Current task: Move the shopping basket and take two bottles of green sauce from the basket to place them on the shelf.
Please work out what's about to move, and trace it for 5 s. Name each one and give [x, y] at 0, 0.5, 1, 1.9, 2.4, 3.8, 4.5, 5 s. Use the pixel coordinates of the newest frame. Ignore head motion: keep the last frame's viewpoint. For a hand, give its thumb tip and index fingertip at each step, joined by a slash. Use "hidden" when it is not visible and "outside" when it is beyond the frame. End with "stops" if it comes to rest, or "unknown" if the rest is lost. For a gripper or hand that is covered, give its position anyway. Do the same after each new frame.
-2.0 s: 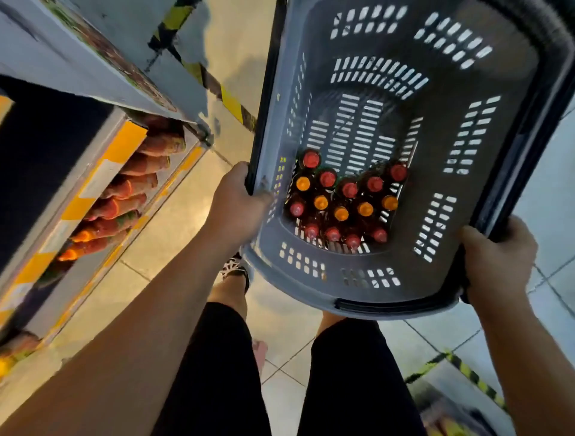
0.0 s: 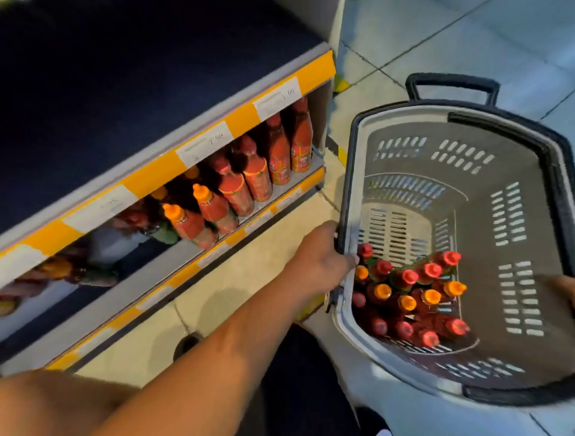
gray shopping basket: [454, 247] [439, 280] [442, 272] [436, 326] [447, 159] stops
red-capped green-label sauce bottle: [366, 254] [366, 254] [366, 254] [366, 254] hidden hidden [322, 285] hidden
red-capped green-label sauce bottle: [381, 271] [381, 271] [381, 271] [381, 271] [381, 271] hidden [495, 292] outside
left hand: [358, 254]/[350, 235] [337, 282]/[327, 260] [325, 296]/[316, 263] [322, 348]/[314, 322] [370, 291]/[381, 289] [388, 282]/[384, 267] [193, 156]/[291, 166] unknown

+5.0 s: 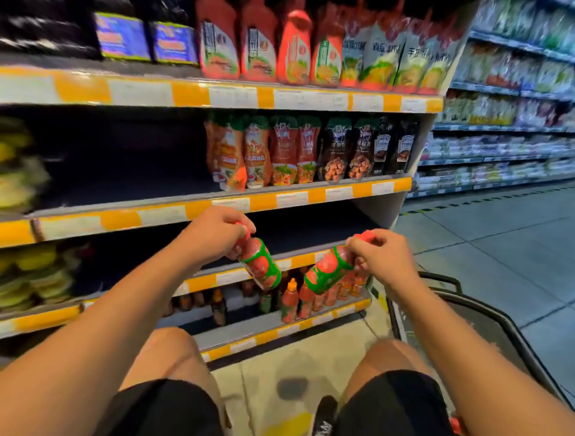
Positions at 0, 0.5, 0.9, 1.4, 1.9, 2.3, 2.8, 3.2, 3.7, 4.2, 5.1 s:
red-capped green-label sauce bottle: [258, 261] [219, 293] [234, 307] [243, 325] [246, 314] [246, 314] [247, 312] [246, 311] [242, 309] [239, 307] [239, 305]
red-capped green-label sauce bottle: [331, 267] [289, 282] [286, 293] [286, 301] [277, 306] [269, 310] [268, 309] [267, 309] [255, 307] [252, 303] [252, 302]
left hand: [240, 232]/[253, 235] [210, 269]/[217, 272] [223, 293]/[233, 294] [236, 315]/[243, 315] [242, 305]/[242, 306] [244, 305]/[243, 305] [244, 302]/[243, 300] [244, 297]/[244, 297] unknown
right hand: [348, 244]/[356, 253] [298, 268]/[301, 267] [292, 283]/[292, 279] [281, 293]/[283, 290] [278, 297]/[281, 296] [271, 303]/[274, 301] [277, 298]/[276, 295] [267, 298]/[271, 297] [257, 294]/[260, 292] [264, 292]/[265, 295] [263, 289]/[264, 288]

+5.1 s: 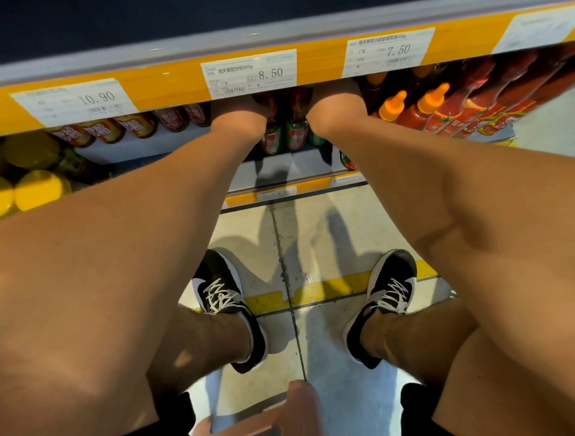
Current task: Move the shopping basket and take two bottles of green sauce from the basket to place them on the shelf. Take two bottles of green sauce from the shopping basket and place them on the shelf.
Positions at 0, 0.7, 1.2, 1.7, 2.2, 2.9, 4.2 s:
red-capped green-label sauce bottle: [271, 131] [293, 120] stops
red-capped green-label sauce bottle: [296, 128] [320, 121] stops
left hand: [261, 115]/[258, 136] [304, 186]/[299, 146] unknown
right hand: [322, 105]/[323, 103] [348, 172]/[355, 115] unknown

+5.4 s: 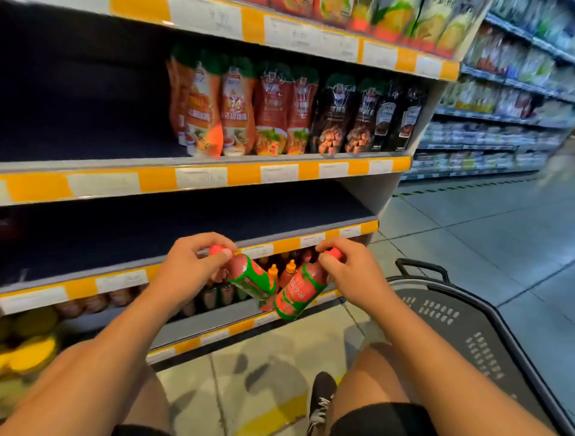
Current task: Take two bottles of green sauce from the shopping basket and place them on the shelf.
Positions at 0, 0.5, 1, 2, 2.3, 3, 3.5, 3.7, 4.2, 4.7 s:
red-capped green-label sauce bottle: [248, 274] [210, 289] [211, 305] [224, 302] [233, 301] stops
red-capped green-label sauce bottle: [302, 288] [275, 295] [267, 287] [253, 293] [251, 297] stops
left hand: [228, 253]/[237, 253] [206, 273]/[206, 272] [209, 290]/[213, 284] [223, 292]/[221, 283] [233, 288]/[227, 286] [237, 290]/[233, 288] [236, 289]/[234, 285] [237, 289]/[235, 286] [239, 289]/[236, 279] [257, 289]/[258, 277]
right hand: [322, 258]/[317, 257] [286, 280]/[281, 282] [271, 278]/[275, 276] [260, 284]/[256, 277] [257, 285]/[250, 278] [258, 284]/[255, 279] [257, 282]/[253, 276] [257, 283]/[253, 277] [262, 279]/[256, 272] [269, 298]/[263, 278]

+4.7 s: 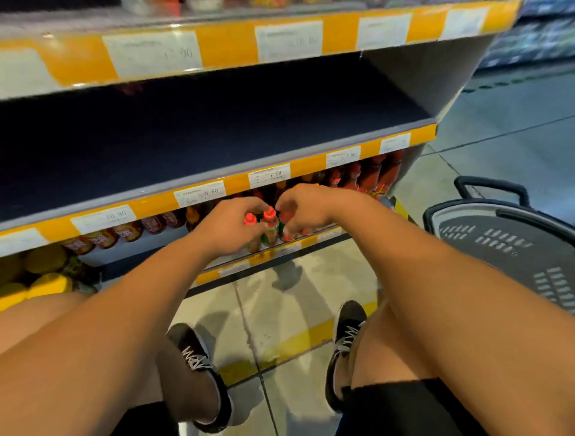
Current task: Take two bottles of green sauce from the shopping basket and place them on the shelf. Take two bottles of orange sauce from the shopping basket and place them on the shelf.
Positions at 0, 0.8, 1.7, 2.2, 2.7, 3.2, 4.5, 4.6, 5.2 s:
red-capped green-label sauce bottle: hidden outside [515, 340] [499, 336] [501, 336] [536, 319] [288, 231] [287, 227] [243, 231]
orange-capped sauce bottle: hidden outside hidden hidden hidden hidden [171, 247] [167, 251] [174, 251]
left hand: [268, 224]/[271, 208] outside [469, 350]/[472, 348] [466, 366]/[458, 357] [458, 359]/[449, 349] [488, 306]/[497, 314] [138, 223]/[144, 225] [135, 226]/[142, 229] [174, 246]/[174, 230]
right hand: [284, 236]/[278, 210] outside [523, 354]/[525, 344] [513, 339]/[508, 334] [507, 337]/[509, 336] [540, 306]/[550, 313] [317, 195]/[315, 205] [310, 194]/[307, 203] [247, 209]/[250, 214]

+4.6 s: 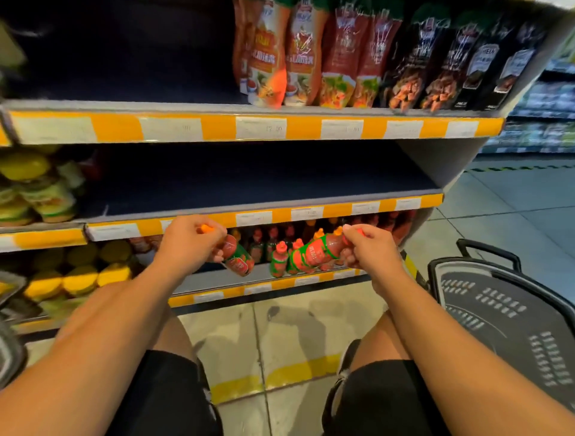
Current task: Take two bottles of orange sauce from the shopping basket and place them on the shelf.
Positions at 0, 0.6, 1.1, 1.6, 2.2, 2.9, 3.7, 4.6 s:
red-capped green-label sauce bottle: [323, 250] [284, 253] [272, 259] [262, 258] [261, 262] stops
orange-capped sauce bottle: [234, 253] [227, 259] [235, 275] [236, 263] [240, 263] [240, 262] [240, 263] [246, 272]
left hand: [221, 231]/[226, 234] [231, 254]/[233, 242] [233, 262]/[231, 263] [235, 253]/[231, 254] [240, 248]/[237, 247] [241, 246]/[237, 246] [241, 246]/[236, 246] [304, 241]/[302, 227]
right hand: [343, 228]/[340, 235] [289, 235]/[290, 239] [272, 247]/[274, 249] [264, 250]/[267, 250] [268, 250]/[267, 251] [269, 249]/[267, 249] [268, 246]/[270, 240] [345, 238]/[347, 215]

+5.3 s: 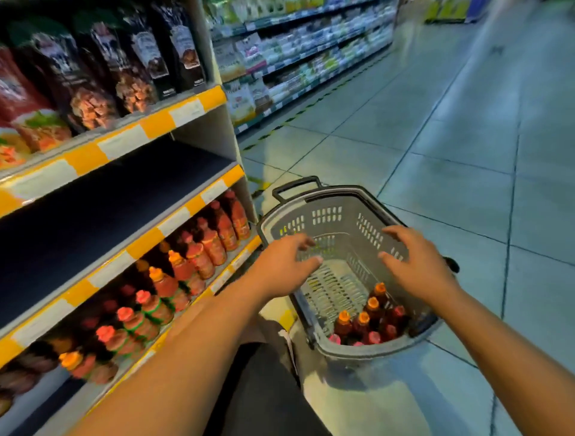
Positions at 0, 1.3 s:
left hand: [322, 255]/[315, 242] [353, 327]/[351, 326]
right hand: [379, 256]/[382, 233] [362, 324]/[355, 324]

